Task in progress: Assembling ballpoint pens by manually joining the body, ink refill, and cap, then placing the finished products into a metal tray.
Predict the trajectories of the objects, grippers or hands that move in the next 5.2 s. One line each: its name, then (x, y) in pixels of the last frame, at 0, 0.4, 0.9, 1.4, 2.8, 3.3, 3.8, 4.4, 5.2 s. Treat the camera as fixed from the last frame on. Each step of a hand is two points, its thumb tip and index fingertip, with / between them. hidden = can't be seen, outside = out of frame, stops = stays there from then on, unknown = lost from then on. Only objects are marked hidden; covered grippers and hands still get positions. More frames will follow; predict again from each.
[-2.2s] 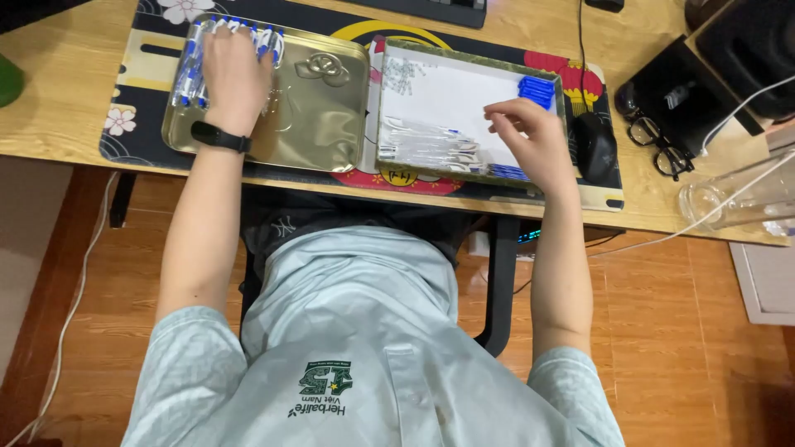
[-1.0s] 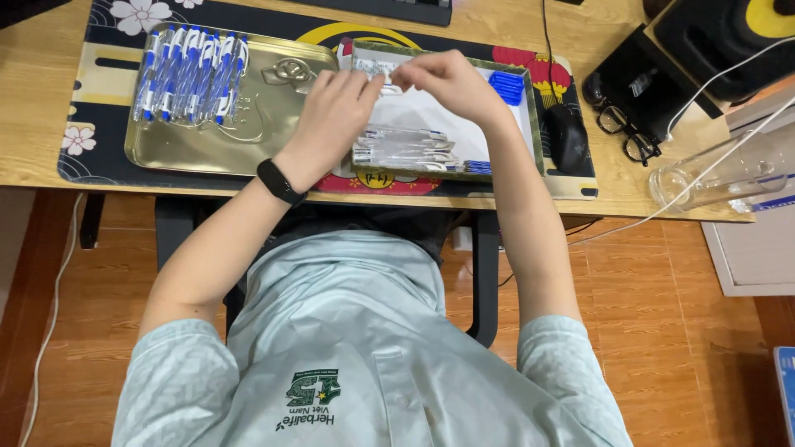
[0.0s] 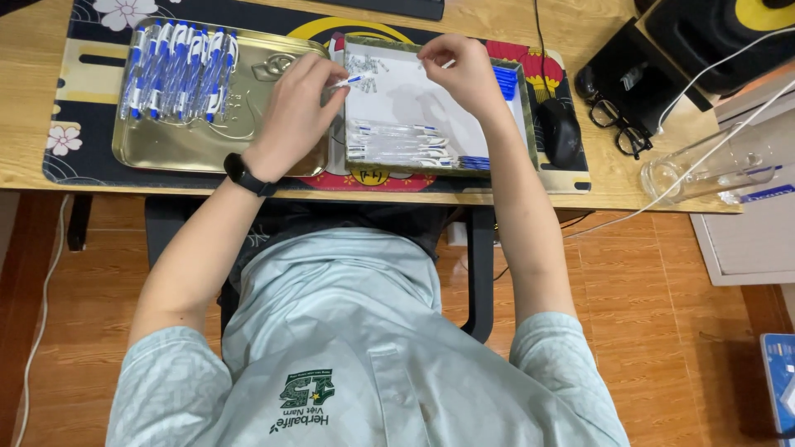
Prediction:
clear pen barrel with white clip: (338, 84) (355, 87) (365, 89) (354, 87) (370, 103) (377, 107) (369, 95) (372, 97) (366, 84)
thin blue ink refill: hidden hidden hidden hidden (448, 100) (433, 100) (445, 87) (434, 91) hidden
left hand: (347, 91)/(345, 77) (363, 90)/(363, 78) (377, 91)/(370, 79) (364, 90)/(359, 75) (376, 105)/(377, 97) (386, 110)/(386, 98) (376, 97)/(376, 88) (380, 99)/(379, 90) (378, 87)/(374, 79)
right hand: (429, 63)/(419, 60) (408, 71)/(405, 67) (428, 76)/(417, 58) (488, 163)/(486, 162) (449, 102)/(445, 102) (434, 102)/(427, 104) (447, 87)/(439, 88) (436, 89)/(430, 88) (492, 59)/(503, 67)

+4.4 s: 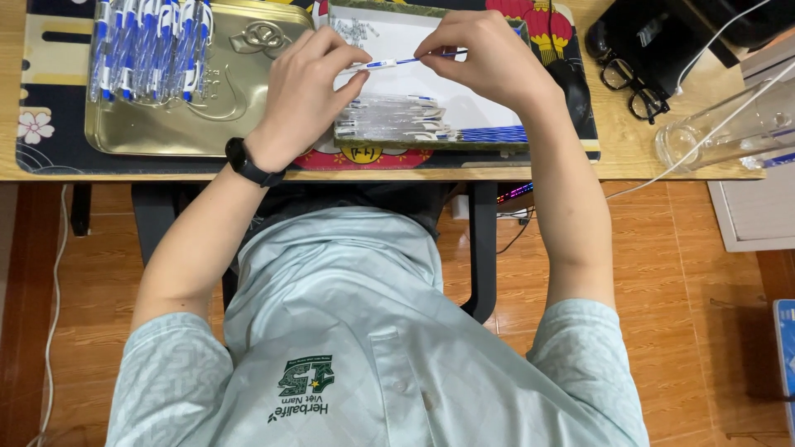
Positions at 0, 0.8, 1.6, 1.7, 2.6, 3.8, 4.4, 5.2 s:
clear pen barrel with white clip: (355, 68) (346, 54) (340, 67) (339, 69) (347, 65) (345, 56) (350, 62) (356, 77)
blue pen plunger cap: hidden hidden (487, 76) (482, 76) (409, 38) (415, 31) (411, 37) (398, 68)
left hand: (364, 71)/(363, 61) (360, 57)/(354, 48) (351, 68)/(347, 54) (351, 71)/(347, 57) (357, 64)/(356, 55) (355, 57)/(352, 47) (358, 62)/(355, 52) (362, 80)/(361, 66)
right hand: (425, 57)/(418, 56) (489, 18)/(501, 27) (498, 77)/(492, 76) (496, 85)/(485, 71) (422, 35)/(420, 22) (435, 27)/(434, 15) (424, 36)/(424, 25) (396, 75)/(394, 65)

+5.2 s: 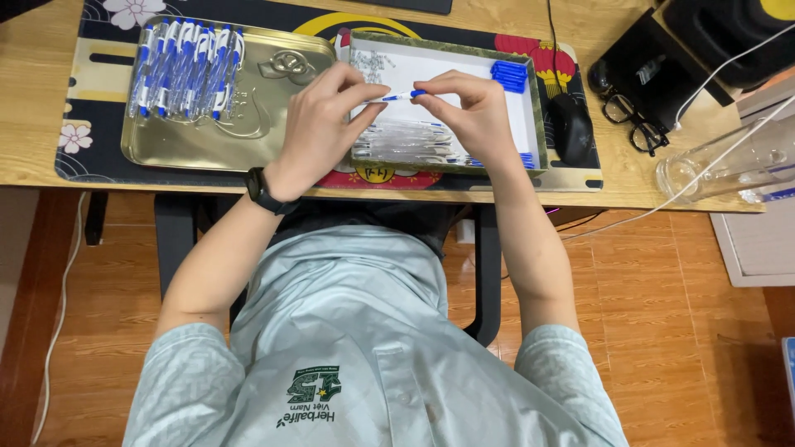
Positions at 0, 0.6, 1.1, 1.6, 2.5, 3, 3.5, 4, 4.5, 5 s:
clear pen barrel with white clip: (379, 99) (377, 132) (376, 141) (376, 171) (152, 35) hidden hidden hidden hidden hidden
blue pen plunger cap: (417, 93) (398, 131) (400, 152) (402, 172) hidden hidden hidden hidden hidden hidden
clear pen barrel with white clip: hidden hidden hidden hidden hidden hidden hidden (399, 128) (385, 131) (324, 106)
left hand: (383, 102)/(384, 90) (369, 133)/(378, 126) (373, 148)/(378, 136) (368, 174)/(375, 163) (189, 57)/(187, 36) (219, 58)/(212, 44) (250, 74)/(248, 61) (271, 82)/(271, 70) (381, 132)/(388, 114) (316, 117)/(323, 106)
right hand: (416, 99)/(414, 90) (400, 139)/(397, 122) (436, 149)/(422, 134) (411, 162)/(378, 163) (433, 159)/(417, 164) (457, 115)/(445, 114) (430, 121)/(425, 120) (410, 132)/(414, 128) (396, 138)/(387, 123) (480, 142)/(482, 126)

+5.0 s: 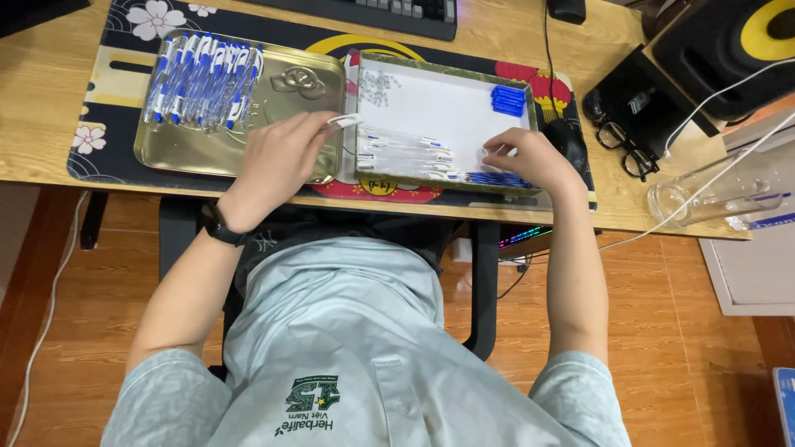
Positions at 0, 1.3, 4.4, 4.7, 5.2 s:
right hand: (484, 163)/(485, 148) (495, 180)/(492, 174) outside/(668, 431) (645, 396)/(646, 384) unknown

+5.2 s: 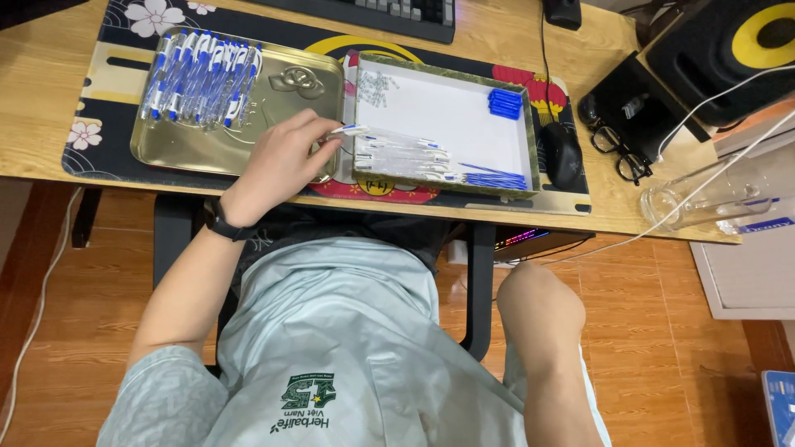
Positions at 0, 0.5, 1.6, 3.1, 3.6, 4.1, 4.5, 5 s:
clear pen barrel with white clip: (337, 132) (310, 75) (339, 116) (371, 150) (338, 127) (333, 126) (338, 127) (349, 143)
thin blue ink refill: hidden hidden hidden hidden (490, 173) (491, 175) (490, 151) (428, 142)
left hand: (335, 143)/(341, 131) (316, 88)/(322, 75) (353, 128)/(357, 116) (379, 152)/(390, 141) (353, 129)/(359, 117) (344, 130)/(352, 117) (347, 132)/(363, 109) (366, 146)/(377, 135)

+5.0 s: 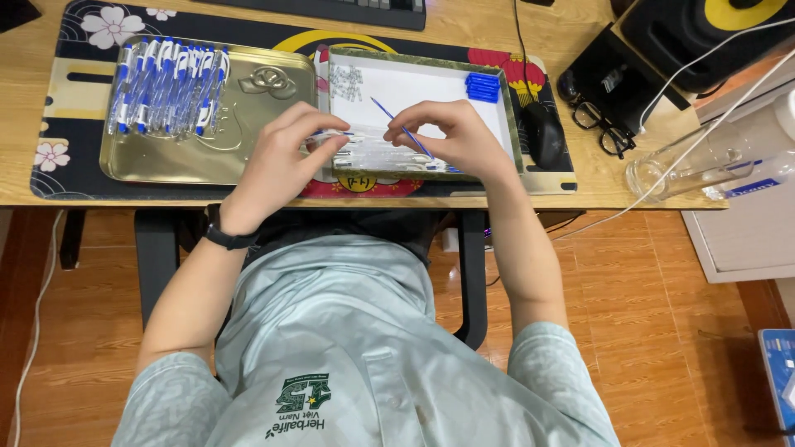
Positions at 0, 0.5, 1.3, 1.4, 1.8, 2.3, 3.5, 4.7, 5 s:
clear pen barrel with white clip: (320, 135) (317, 134) (319, 135) (318, 136) (324, 133) (302, 126) (266, 75) (305, 160) (296, 173)
thin blue ink refill: (401, 128) (396, 118) (392, 114) (392, 113) (382, 119) hidden hidden hidden hidden
left hand: (339, 137)/(348, 125) (345, 129)/(349, 122) (339, 134)/(347, 128) (339, 133)/(347, 127) (345, 133)/(352, 124) (327, 126)/(335, 110) (228, 33)/(228, 23) (321, 114)/(330, 106) (326, 129)/(334, 119)
right hand: (401, 138)/(386, 129) (391, 124)/(374, 124) (402, 109)/(387, 108) (402, 107)/(387, 106) (387, 118)/(371, 117) (426, 120)/(422, 109) (462, 144)/(460, 144) (484, 104)/(485, 99) (479, 103)/(480, 91)

